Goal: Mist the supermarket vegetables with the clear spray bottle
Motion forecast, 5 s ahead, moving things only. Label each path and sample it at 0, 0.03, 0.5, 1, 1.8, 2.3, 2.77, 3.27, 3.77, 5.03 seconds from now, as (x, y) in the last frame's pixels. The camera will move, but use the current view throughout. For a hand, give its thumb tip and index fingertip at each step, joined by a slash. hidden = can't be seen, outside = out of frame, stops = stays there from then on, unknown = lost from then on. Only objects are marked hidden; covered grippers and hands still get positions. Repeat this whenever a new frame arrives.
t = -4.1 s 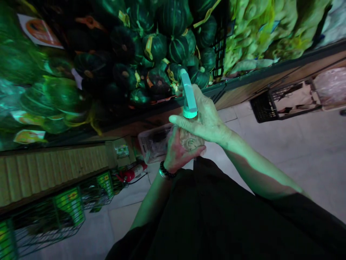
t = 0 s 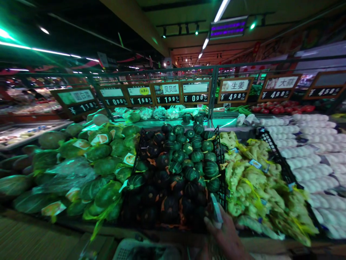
clear spray bottle with teal trigger: (216, 230) (216, 230) (201, 205) (217, 212) (251, 219) (286, 215) (305, 215) (330, 231) (316, 233) (300, 230)
right hand: (206, 217)/(206, 211) (205, 216)/(205, 208) (192, 186)/(195, 186) (207, 192)/(210, 191) (240, 196)/(242, 187) (277, 190)/(279, 181) (301, 200)/(290, 181) (313, 230)/(309, 233) (296, 223)/(291, 222) unknown

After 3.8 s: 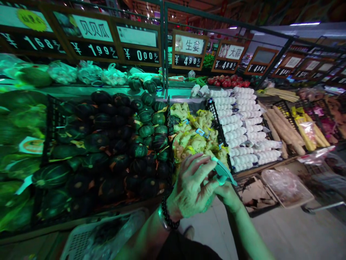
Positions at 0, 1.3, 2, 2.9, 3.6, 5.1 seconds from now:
clear spray bottle with teal trigger: (213, 186) (213, 181) (219, 180) (221, 179) (201, 146) (239, 111)
left hand: (217, 184)/(217, 164) (219, 205)/(208, 184) (231, 207)/(213, 182) (232, 203)/(213, 180) (210, 162)/(200, 151) (215, 118)/(219, 114)

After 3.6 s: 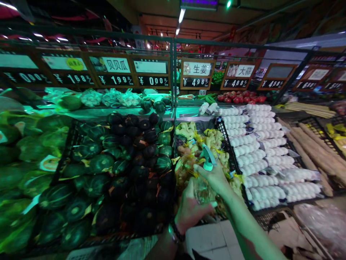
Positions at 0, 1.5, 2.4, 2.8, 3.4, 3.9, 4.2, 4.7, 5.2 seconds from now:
clear spray bottle with teal trigger: (205, 181) (252, 148) outside outside hidden hidden outside outside hidden
left hand: (217, 206)/(205, 187) (221, 153)/(228, 144) outside outside unknown
right hand: (194, 166)/(197, 158) (263, 124)/(256, 116) outside unknown

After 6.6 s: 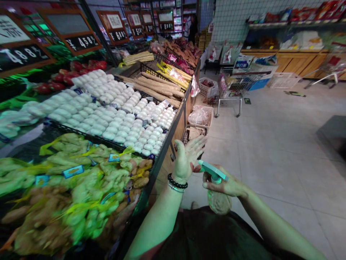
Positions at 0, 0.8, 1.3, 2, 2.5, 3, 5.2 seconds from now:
clear spray bottle with teal trigger: (217, 189) (212, 160) (231, 130) (193, 125) (198, 132) (202, 138) (167, 167)
left hand: (174, 140)/(205, 137) (171, 143)/(196, 139) (187, 149)/(201, 145) (171, 136)/(192, 131) unknown
right hand: (202, 187)/(197, 174) (205, 150)/(205, 138) (230, 116)/(230, 97) (230, 127)/(214, 117) (213, 149)/(213, 156) (194, 158)/(205, 133) (186, 186)/(176, 165)

